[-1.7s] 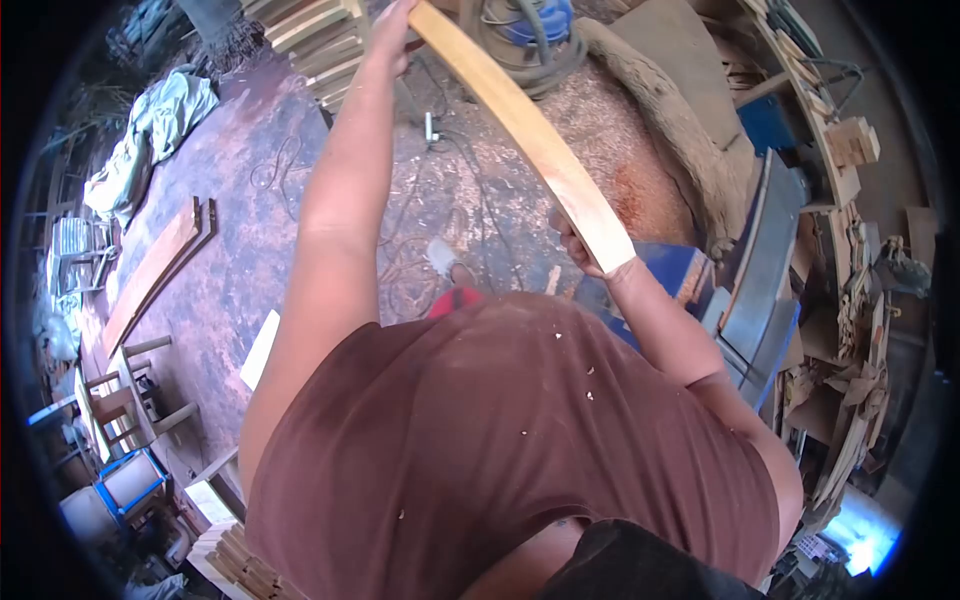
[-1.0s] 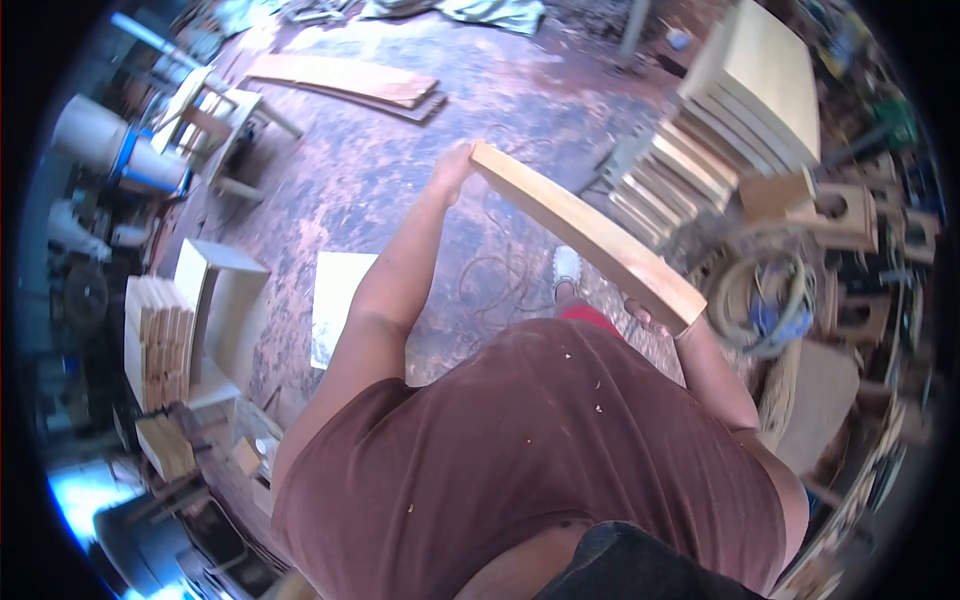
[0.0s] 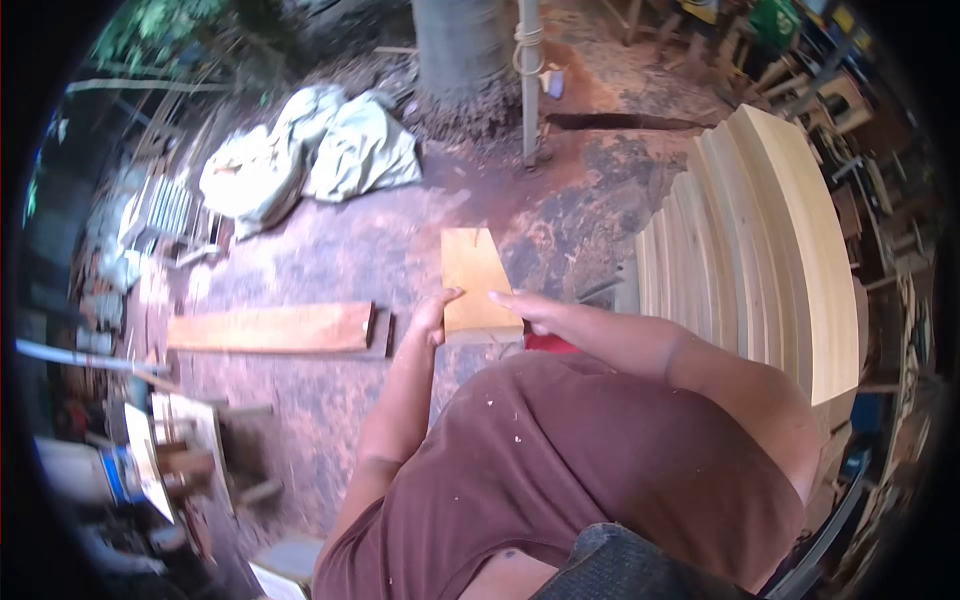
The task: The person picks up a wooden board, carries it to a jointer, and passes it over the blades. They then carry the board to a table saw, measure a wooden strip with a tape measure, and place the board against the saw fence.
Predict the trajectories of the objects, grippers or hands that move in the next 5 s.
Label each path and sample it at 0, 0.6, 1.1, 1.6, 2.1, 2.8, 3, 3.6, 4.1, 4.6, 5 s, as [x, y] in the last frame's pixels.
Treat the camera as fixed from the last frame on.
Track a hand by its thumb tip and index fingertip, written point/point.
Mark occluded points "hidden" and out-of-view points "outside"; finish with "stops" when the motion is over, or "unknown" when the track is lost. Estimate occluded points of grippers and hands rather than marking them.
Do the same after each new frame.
wide pale wooden board: [477, 285] [561, 127] [625, 72] [609, 3] outside outside outside outside outside outside outside
left hand: [460, 286]/[469, 286] [555, 117]/[557, 125] [627, 61]/[627, 66] [605, 1]/[605, 3] outside outside outside outside outside outside outside
right hand: [489, 289]/[481, 296] [572, 124]/[563, 139] [675, 104]/[670, 117] [698, 60]/[697, 63] [653, 14]/[655, 18] outside outside outside outside outside outside

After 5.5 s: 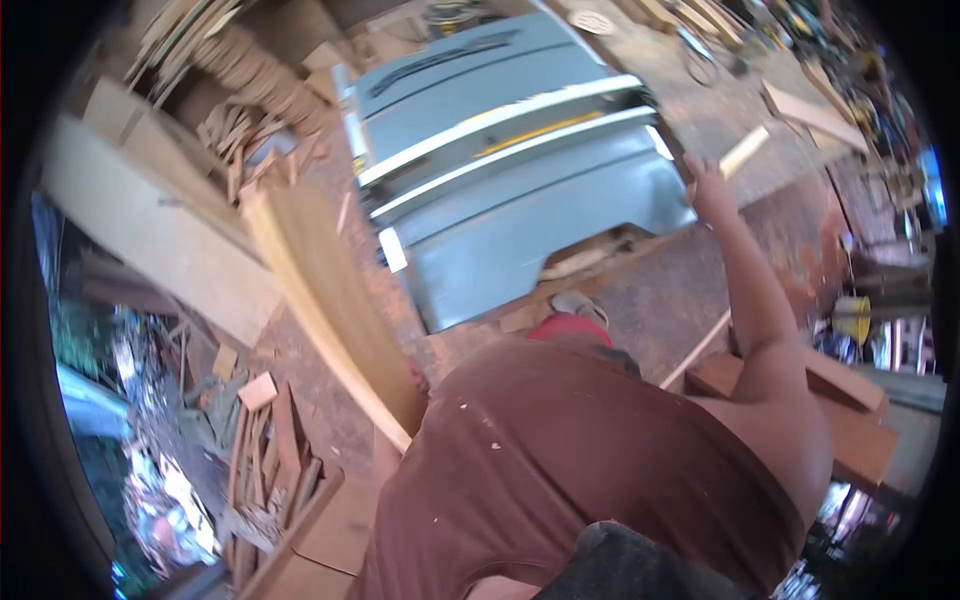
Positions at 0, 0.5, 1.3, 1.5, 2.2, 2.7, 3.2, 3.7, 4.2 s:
wide pale wooden board: [333, 315] [303, 271] [294, 241] [306, 218] [252, 107] [319, 94] [392, 109] [409, 92] [409, 92]
black plastic push stick: [442, 58] [442, 58] [442, 58] [442, 58] [455, 58] [327, 162] [293, 207] [391, 90] [397, 87]
left hand: [404, 349]/[430, 358] [319, 329]/[347, 351] [265, 252]/[277, 234] [276, 225]/[291, 210] [234, 132]/[240, 117] [291, 94]/[310, 81] [356, 104]/[376, 93] [378, 46]/[389, 37] [403, 112]/[429, 100]
right hand: [691, 183]/[687, 154] [322, 274]/[323, 261] [296, 241]/[307, 236] [309, 224]/[320, 215] [422, 60]/[444, 55] [294, 177]/[306, 172] [261, 225]/[277, 220] [339, 121]/[358, 110] [300, 136]/[312, 130]

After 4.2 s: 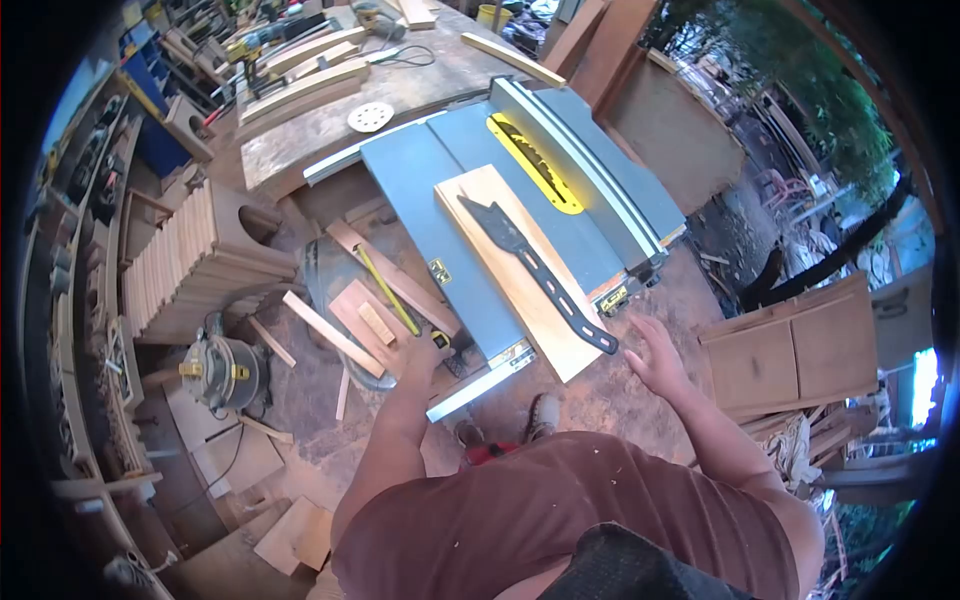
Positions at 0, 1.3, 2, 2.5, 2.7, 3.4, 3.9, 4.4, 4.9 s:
narrow wooden strip: [514, 57] [514, 57] [514, 58] [597, 98] [591, 100] [587, 100] stops
yellow and black tape measure: [441, 342] [722, 216] [691, 153] [670, 125] [676, 126] [671, 120] stops
left hand: [448, 351]/[426, 323] [707, 197]/[705, 180] [540, 78]/[520, 74] [618, 144]/[601, 125] [614, 141]/[593, 127] [607, 129]/[590, 122] stops
right hand: [629, 352]/[636, 316] [721, 194]/[697, 192] [686, 150]/[674, 149] [671, 133]/[656, 121] [676, 133]/[662, 120] [673, 125]/[659, 111] stops

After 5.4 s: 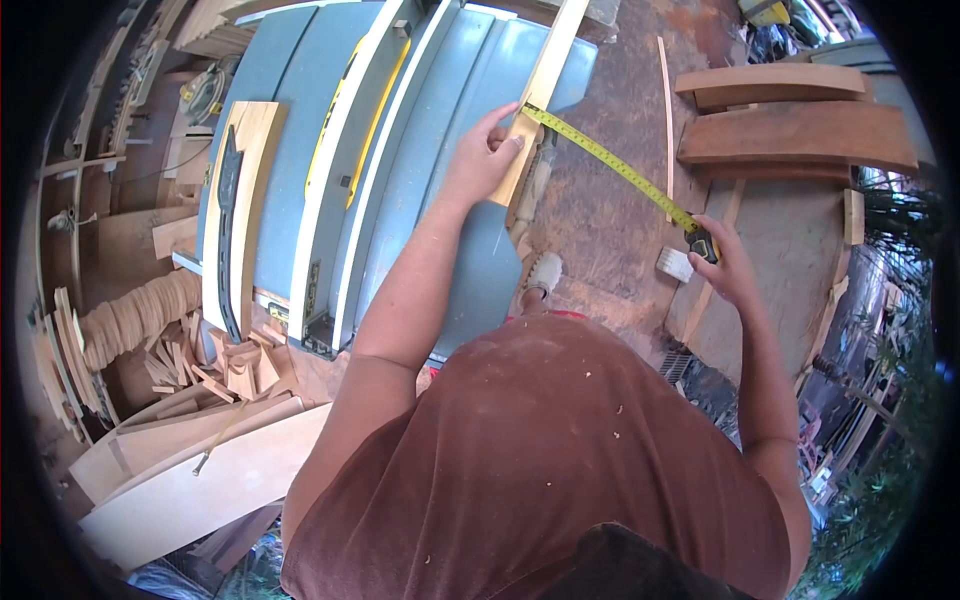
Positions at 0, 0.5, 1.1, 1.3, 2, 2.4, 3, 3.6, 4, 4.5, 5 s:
wide pale wooden board: [240, 213] [240, 213] [240, 213] [240, 213] [240, 213] [240, 213] [240, 213] [240, 213] [245, 216] [287, 214] [298, 304]
narrow wooden strip: [540, 93] [540, 88] [544, 87] [545, 86] outside outside stops
black plastic push stick: [226, 228] [226, 228] [226, 228] [226, 228] [226, 228] [226, 228] [226, 228] [241, 219] [365, 158] [359, 412] [325, 427]
yellow and black tape measure: [702, 244] [704, 229] [703, 228] [704, 226] [644, 315] [608, 288] [451, 242] stops
left hand: [518, 136]/[512, 105] [518, 134]/[514, 101] [517, 128]/[518, 101] [516, 126]/[516, 101] [543, 5]/outside [522, 129]/[509, 84] [241, 414]/[224, 406] [200, 365]/[183, 346] [196, 286]/[182, 260] [233, 237]/[225, 185] [261, 325]/[249, 280]
right hand: [695, 254]/[700, 214] [697, 239]/[698, 201] [700, 237]/[701, 198] [700, 237]/[699, 200] [658, 305]/[665, 278] [616, 292]/[614, 256] [306, 325]/[291, 304] [227, 333]/[226, 305] [300, 285]/[285, 247] [299, 402]/[303, 406] [277, 408]/[285, 414]

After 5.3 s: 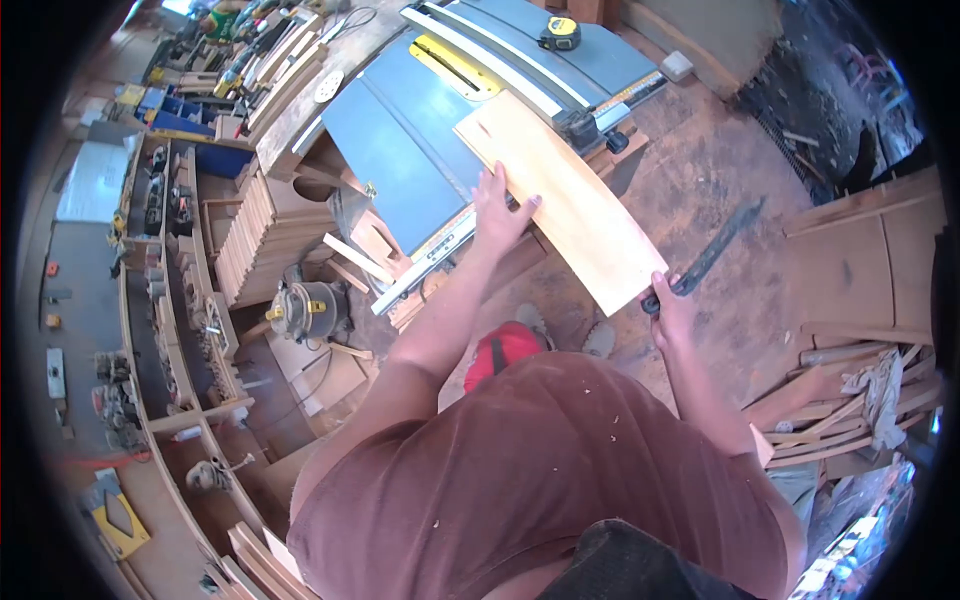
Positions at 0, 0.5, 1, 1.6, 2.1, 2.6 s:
wide pale wooden board: [561, 201] [539, 176] [544, 178] [545, 175] [545, 169] [533, 155]
black plastic push stick: [708, 255] [683, 235] [551, 255] [530, 230] [639, 252] [636, 218]
left hand: [536, 197]/[493, 160] [503, 171]/[462, 127] [506, 171]/[463, 127] [503, 168]/[462, 124] [501, 167]/[456, 126] [488, 153]/[447, 115]
right hand: [655, 271]/[668, 278] [633, 233]/[643, 245] [529, 243]/[524, 242] [509, 220]/[507, 218] [628, 264]/[614, 267] [593, 233]/[600, 238]

